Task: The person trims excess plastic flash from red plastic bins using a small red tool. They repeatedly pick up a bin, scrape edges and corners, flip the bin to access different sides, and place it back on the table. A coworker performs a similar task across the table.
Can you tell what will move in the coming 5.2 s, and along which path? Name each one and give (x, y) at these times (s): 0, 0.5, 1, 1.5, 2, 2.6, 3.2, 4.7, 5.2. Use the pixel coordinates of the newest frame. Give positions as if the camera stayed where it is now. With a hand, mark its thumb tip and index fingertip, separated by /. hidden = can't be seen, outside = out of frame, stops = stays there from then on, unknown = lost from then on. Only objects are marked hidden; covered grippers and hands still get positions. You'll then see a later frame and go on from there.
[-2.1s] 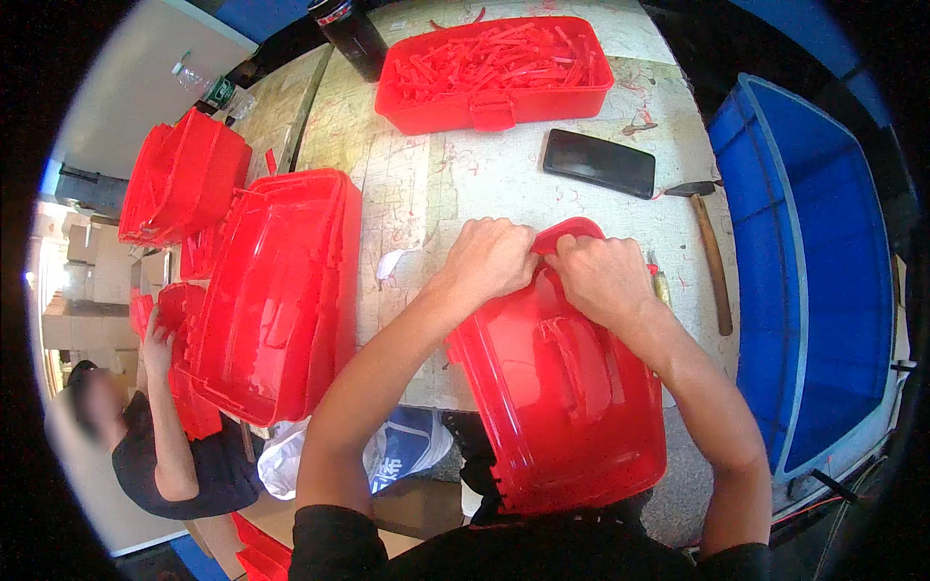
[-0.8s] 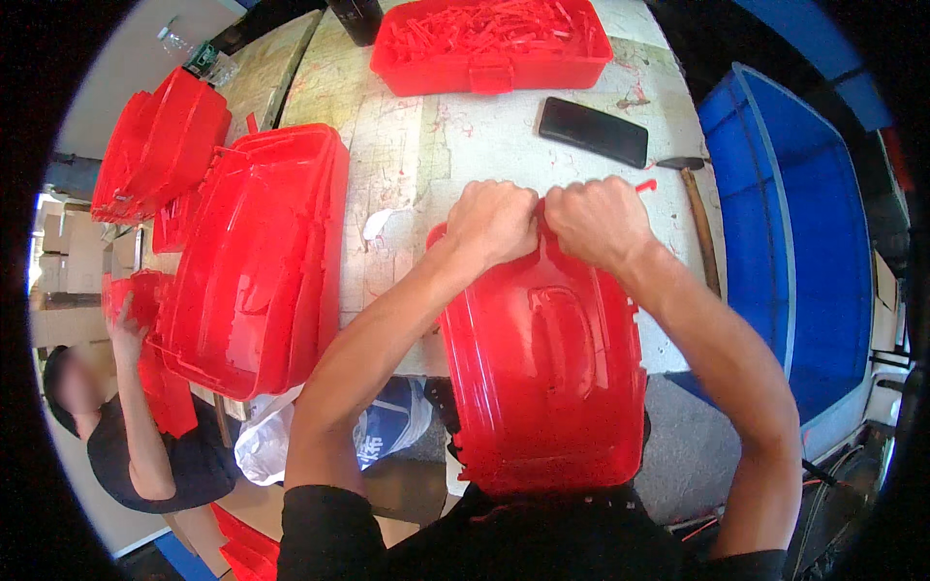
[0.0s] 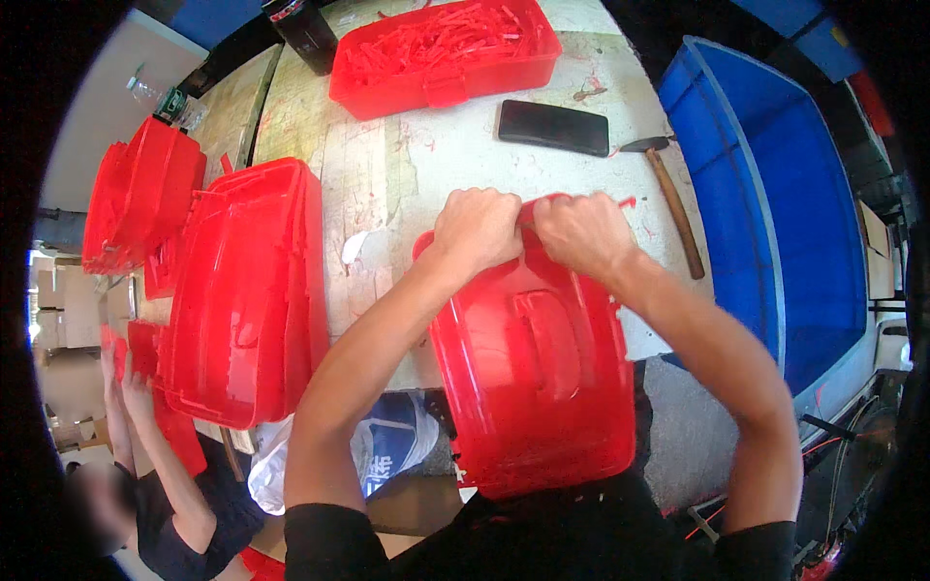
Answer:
red plastic toolbox lid: (535, 356) (525, 346) (522, 346) (528, 347) (526, 345) (526, 345) (525, 342) (513, 336) (515, 352)
left hand: (507, 227)/(499, 219) (501, 222)/(484, 212) (501, 226)/(485, 219) (504, 221)/(490, 216) (503, 218)/(493, 211) (507, 215)/(491, 210) (495, 218)/(488, 215) (485, 208)/(482, 191) (387, 189)/(418, 147)
right hand: (535, 219)/(551, 219) (524, 222)/(546, 223) (532, 224)/(547, 230) (543, 227)/(550, 225) (538, 209)/(544, 208) (544, 219)/(548, 213) (538, 217)/(542, 215) (549, 234)/(544, 212) (472, 238)/(451, 208)

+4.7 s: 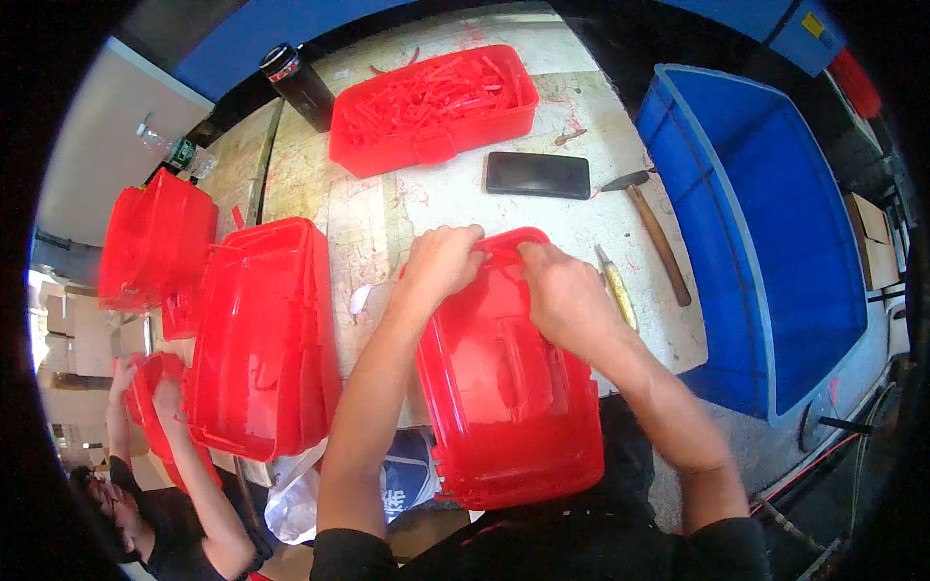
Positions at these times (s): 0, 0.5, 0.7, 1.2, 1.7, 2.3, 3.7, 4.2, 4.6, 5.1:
red plastic toolbox lid: (509, 375) (512, 389) (545, 401) (500, 326) (502, 341) (503, 336) (490, 342) (459, 368) (475, 403) (493, 365)
yellow-handled trimming knife: (618, 289) (618, 289) (629, 301) (656, 333) (617, 310) (623, 358) (644, 367) (650, 366) (619, 393) (615, 342)
left hand: (477, 257)/(474, 241) (387, 247)/(412, 206) (491, 279)/(530, 231) (507, 271)/(493, 223) (558, 269)/(538, 261) (558, 264)/(538, 257) (561, 248)/(544, 241) (417, 269)/(397, 242) (541, 396)/(559, 376) (536, 295)/(503, 282)
right hand: (535, 281)/(529, 259) (466, 288)/(445, 261) (556, 271)/(553, 251) (653, 338)/(651, 322) (621, 305)/(614, 324) (627, 358)/(622, 368) (647, 372)/(653, 376) (650, 368)/(644, 380) (629, 387)/(618, 402) (619, 337)/(612, 361)

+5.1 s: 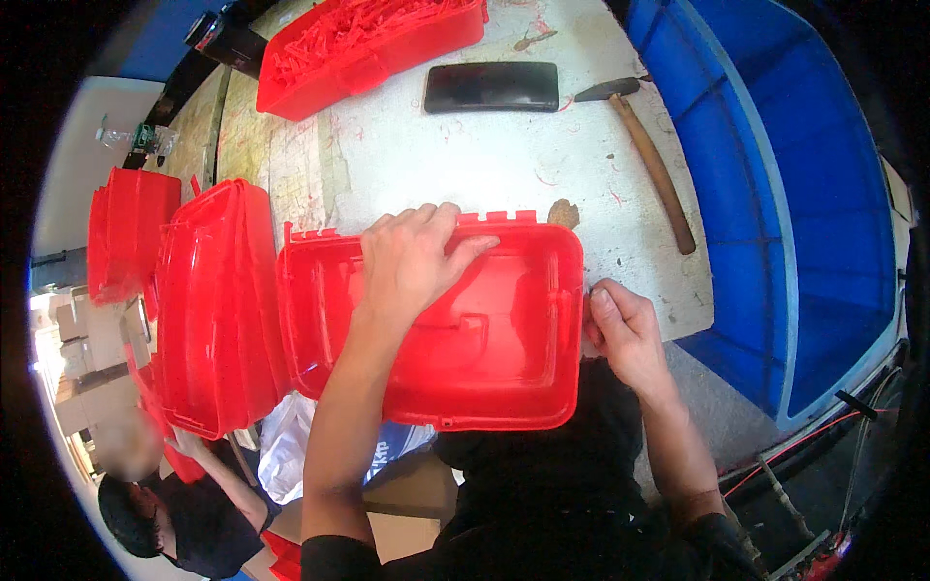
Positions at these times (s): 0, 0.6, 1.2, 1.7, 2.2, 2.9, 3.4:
red plastic toolbox lid: (436, 322) (438, 316) (433, 317) (434, 313) (435, 307) (338, 295) (410, 288)
yellow-handled trimming knife: (590, 296) (587, 337) (606, 286) (616, 280) (607, 358) (645, 272) (657, 203)
left hand: (487, 235)/(447, 221) (484, 225)/(445, 212) (498, 230)/(449, 214) (504, 220)/(461, 202) (501, 211)/(461, 204) (268, 221)/(252, 123) (546, 350)/(581, 307)
right hand: (594, 291)/(586, 319) (589, 340)/(584, 364) (616, 294)/(621, 299) (619, 279)/(626, 294) (610, 362)/(624, 372) (645, 290)/(643, 268) (658, 224)/(652, 194)

